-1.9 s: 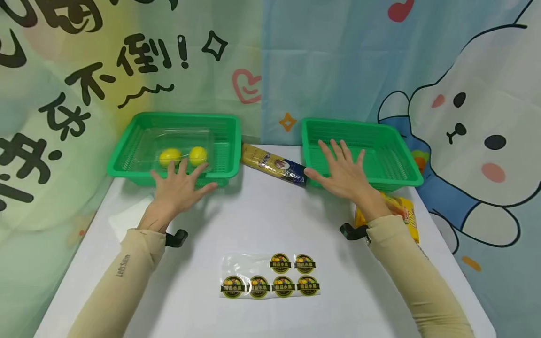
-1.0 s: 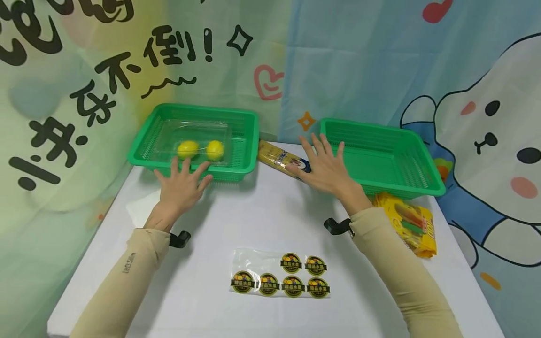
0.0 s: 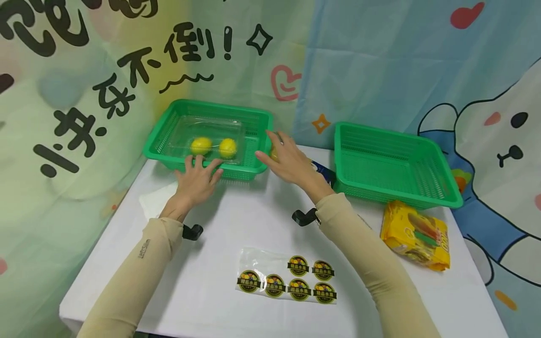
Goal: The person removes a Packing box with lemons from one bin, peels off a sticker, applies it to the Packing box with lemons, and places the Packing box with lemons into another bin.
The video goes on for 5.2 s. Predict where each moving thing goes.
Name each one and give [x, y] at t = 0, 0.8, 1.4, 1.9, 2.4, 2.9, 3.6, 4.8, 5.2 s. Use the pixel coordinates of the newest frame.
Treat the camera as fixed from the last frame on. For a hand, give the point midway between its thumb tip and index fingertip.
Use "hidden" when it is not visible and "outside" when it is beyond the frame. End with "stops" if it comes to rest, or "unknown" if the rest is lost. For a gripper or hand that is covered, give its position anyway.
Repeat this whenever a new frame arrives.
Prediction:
clear plastic box with two lemons: [207, 140] [207, 140] [207, 140] [207, 140] [208, 138] [209, 139] [211, 139] [212, 133] [218, 129]
right hand: [268, 143] [248, 137] [239, 133] [240, 135] [242, 139] [240, 141] [242, 139] [249, 131] [257, 127]

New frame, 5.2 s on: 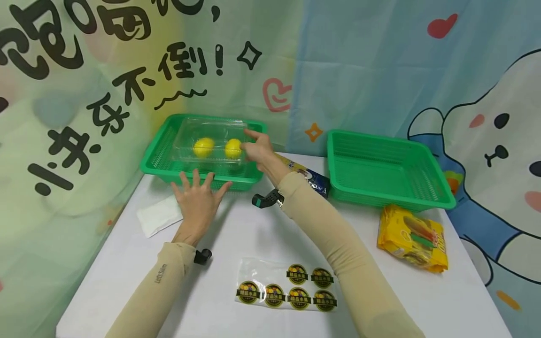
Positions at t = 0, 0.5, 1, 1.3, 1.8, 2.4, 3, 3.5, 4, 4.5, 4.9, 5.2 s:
clear plastic box with two lemons: [211, 141] [220, 134] [233, 131] [245, 128] [262, 132] [275, 140] [289, 148] [297, 152] [304, 159] [305, 167] [306, 171] [306, 175]
left hand: [230, 178] [231, 179] [232, 179] [231, 178] [232, 180] [232, 179] [233, 179] [257, 157] [274, 166] [275, 176] [277, 182] [276, 184]
right hand: [250, 138] [261, 132] [277, 130] [289, 129] [306, 134] [321, 141] [335, 149] [343, 154] [349, 161] [351, 168] [351, 173] [351, 177]

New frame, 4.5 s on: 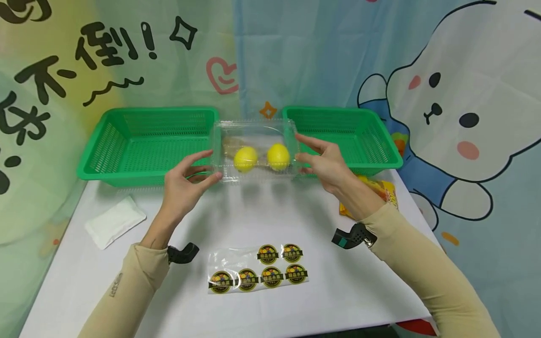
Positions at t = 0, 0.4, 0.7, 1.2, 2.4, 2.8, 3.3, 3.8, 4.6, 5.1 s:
clear plastic box with two lemons: [255, 150] [256, 154] [256, 158] [255, 163] [258, 177] [259, 181] [258, 186] [258, 191] [259, 196] [258, 198]
left hand: [225, 163] [228, 169] [228, 171] [226, 178] [230, 194] [231, 198] [230, 204] [230, 208] [233, 213] [234, 214]
right hand: [302, 146] [303, 150] [303, 154] [302, 159] [306, 174] [306, 178] [304, 182] [304, 187] [304, 192] [303, 195]

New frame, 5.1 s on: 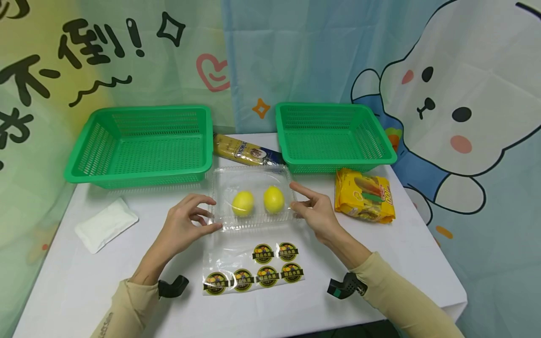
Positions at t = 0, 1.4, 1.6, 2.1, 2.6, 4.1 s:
left hand: [227, 214] [227, 215] [226, 214] [236, 235] [251, 259] [253, 265]
right hand: [297, 193] [295, 196] [296, 195] [301, 206] [288, 225] [270, 247]

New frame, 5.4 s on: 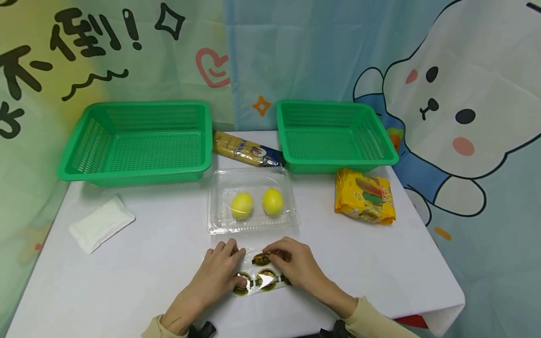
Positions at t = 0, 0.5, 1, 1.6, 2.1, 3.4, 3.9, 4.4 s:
round black and gold sticker: [262, 259] [261, 238] [261, 217] [256, 206] [254, 198] [252, 194] stops
left hand: [254, 266] [253, 258] [253, 227] [256, 205] [253, 197] [251, 194] [237, 192] [238, 208]
right hand: [273, 251] [275, 233] [275, 214] [270, 203] [268, 194] [264, 188] [287, 182] [328, 164]

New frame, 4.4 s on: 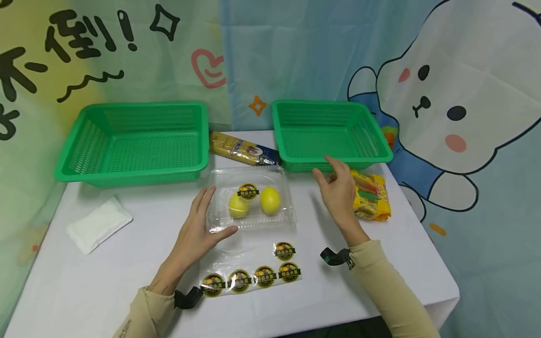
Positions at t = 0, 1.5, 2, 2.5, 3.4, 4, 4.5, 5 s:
clear plastic box with two lemons: [249, 198] [248, 193] [247, 191] [250, 194] [253, 187] [255, 178] [258, 173] [262, 165]
round black and gold sticker: [248, 192] [245, 185] [245, 184] [248, 188] [250, 178] [253, 171] [256, 166] [260, 156]
left hand: [235, 206] [230, 210] [229, 209] [232, 213] [233, 205] [235, 197] [238, 192] [240, 184]
right hand: [324, 162] [337, 159] stops

